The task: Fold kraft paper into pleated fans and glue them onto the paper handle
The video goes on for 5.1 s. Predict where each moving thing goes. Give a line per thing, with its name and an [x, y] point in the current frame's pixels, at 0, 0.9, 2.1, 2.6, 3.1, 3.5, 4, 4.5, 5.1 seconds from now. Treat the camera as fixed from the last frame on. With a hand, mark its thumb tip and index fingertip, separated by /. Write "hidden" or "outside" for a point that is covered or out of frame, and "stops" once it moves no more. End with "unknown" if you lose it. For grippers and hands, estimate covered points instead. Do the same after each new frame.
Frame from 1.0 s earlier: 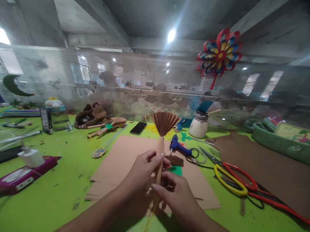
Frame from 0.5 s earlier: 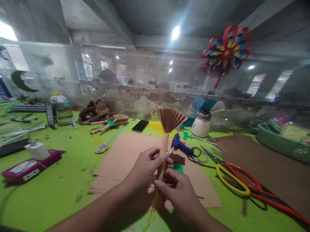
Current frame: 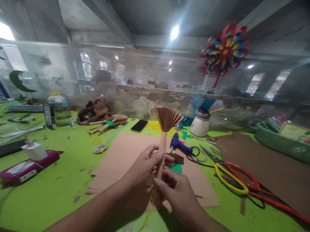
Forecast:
paper handle with pleated fan and yellow string: [163, 142] [170, 145] [159, 144] [151, 139] [148, 136] [151, 138] [150, 140] stops
left hand: [166, 151]/[166, 153] [172, 159]/[172, 159] [165, 149]/[167, 154] [160, 146]/[158, 146] [157, 143]/[157, 145] [157, 145]/[158, 148] [153, 144]/[156, 145] [150, 144]/[155, 144] [153, 145]/[156, 146]
right hand: [153, 181]/[151, 180] [162, 194]/[148, 187] [151, 192]/[149, 192] [155, 184]/[152, 188] [161, 176]/[167, 189] [171, 170]/[176, 181] [170, 172]/[174, 183] [170, 178]/[174, 188] [156, 205]/[159, 218]

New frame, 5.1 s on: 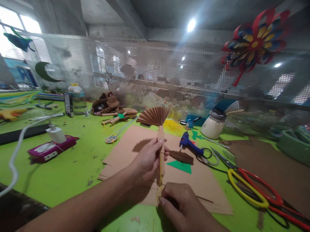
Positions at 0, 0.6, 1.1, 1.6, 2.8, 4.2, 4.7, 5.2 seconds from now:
paper handle with pleated fan and yellow string: [161, 137] [158, 134] [154, 134] [156, 135] [157, 133] [179, 141] [153, 128] [149, 127]
left hand: [163, 141]/[166, 142] [162, 138]/[163, 138] [158, 136]/[160, 136] [160, 137]/[161, 139] [161, 137]/[165, 141] [180, 154]/[184, 157] [156, 131]/[159, 133] [152, 130]/[154, 131]
right hand: [163, 200]/[166, 214] [164, 188]/[158, 182] [163, 177]/[161, 178] [169, 184]/[172, 201] [186, 171]/[184, 174] [175, 166]/[174, 170] [170, 196]/[167, 207] [183, 207]/[176, 199]

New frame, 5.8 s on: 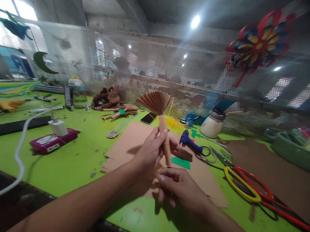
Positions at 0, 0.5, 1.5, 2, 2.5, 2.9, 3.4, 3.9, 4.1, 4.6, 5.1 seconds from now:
paper handle with pleated fan and yellow string: [163, 126] [165, 127] [181, 144] [171, 130] [177, 139] [183, 139] [169, 131] [167, 130] [166, 130] [166, 134] [173, 137]
blue hot glue gun: [189, 142] [189, 142] [189, 142] [189, 142] [189, 142] [189, 142] [190, 140] [185, 139] [189, 137] [211, 135] [204, 150]
left hand: [167, 131]/[169, 133] [166, 133]/[170, 133] [181, 150]/[181, 158] [176, 139]/[172, 141] [172, 149]/[172, 143] [179, 148]/[183, 153] [170, 136]/[170, 143] [167, 135]/[167, 142] [166, 136]/[167, 142] [167, 139]/[169, 144] [174, 144]/[175, 149]
right hand: [156, 174]/[152, 178] [178, 160]/[175, 164] [184, 134]/[177, 138] [190, 143]/[190, 148] [177, 141]/[175, 145] [180, 141]/[180, 148] [191, 129]/[189, 135] [189, 146]/[187, 142] [193, 144]/[192, 138] [205, 140]/[198, 142] [203, 158]/[198, 167]

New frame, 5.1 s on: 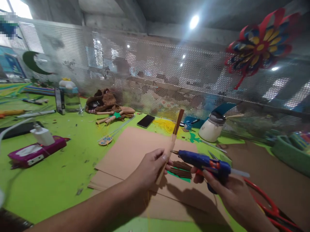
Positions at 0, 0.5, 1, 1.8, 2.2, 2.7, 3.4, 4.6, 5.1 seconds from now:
left hand: [171, 155]/[173, 161] [175, 156]/[174, 160] [173, 158]/[174, 162] [173, 159]/[174, 162] [172, 158]/[173, 164] [173, 160]/[174, 163] stops
right hand: [203, 173]/[198, 182] [201, 171]/[197, 185] [200, 168]/[199, 186] [199, 166]/[196, 179] [200, 167]/[198, 182] [199, 166]/[198, 181] [197, 169]/[200, 183] [198, 170]/[198, 180] [200, 169]/[201, 178]

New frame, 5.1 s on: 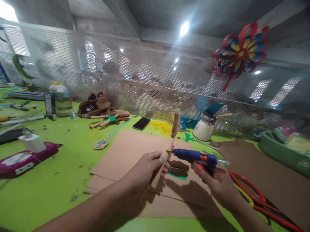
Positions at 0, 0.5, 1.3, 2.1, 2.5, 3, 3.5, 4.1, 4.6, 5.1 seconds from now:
paper handle with pleated fan and yellow string: [170, 149] [170, 149] [169, 149] [167, 149] [167, 149] [161, 143] [157, 139] [160, 144] [161, 143] [171, 151]
blue hot glue gun: [196, 158] [198, 155] [197, 156] [199, 157] [199, 160] [207, 146] [182, 144] [180, 149] stops
folded brown pleated paper strip: [178, 169] [178, 169] [178, 169] [178, 169] [178, 169] [178, 169] [178, 169] [173, 170] [177, 166] [192, 150]
left hand: [169, 159]/[170, 163] [170, 159]/[170, 162] [169, 159]/[170, 161] [168, 158]/[169, 161] [167, 158]/[169, 161] [162, 154]/[163, 157] [160, 150]/[159, 152] [163, 153]/[162, 155] [165, 152]/[162, 155] [173, 165]/[175, 158]
right hand: [193, 165]/[194, 174] [195, 164]/[194, 173] [195, 162]/[192, 174] [193, 165]/[191, 175] [192, 165]/[188, 174] [203, 149]/[200, 155] [185, 145]/[181, 143] [187, 175]/[182, 176] [186, 167]/[185, 171] [182, 157]/[180, 155]

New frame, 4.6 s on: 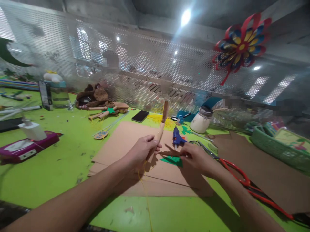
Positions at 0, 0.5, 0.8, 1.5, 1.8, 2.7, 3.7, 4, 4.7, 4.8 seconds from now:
paper handle with pleated fan and yellow string: [160, 133] [169, 141] [172, 141] [175, 143] stops
folded brown pleated paper strip: [174, 152] [190, 135] [190, 132] [188, 136] [187, 138] [184, 147] [170, 165] [170, 165] [172, 162] [172, 162]
left hand: [163, 141]/[160, 144] [170, 152]/[173, 147] [171, 155]/[176, 148] [173, 155]/[176, 149] [171, 153]/[174, 151] [169, 151]/[171, 155] [167, 152]/[167, 155] stops
right hand: [182, 156]/[181, 159] [179, 145]/[178, 143] [179, 147]/[179, 145] [179, 146]/[180, 148] [179, 148]/[178, 149] [177, 150]/[176, 149] [173, 161]/[165, 159] stops

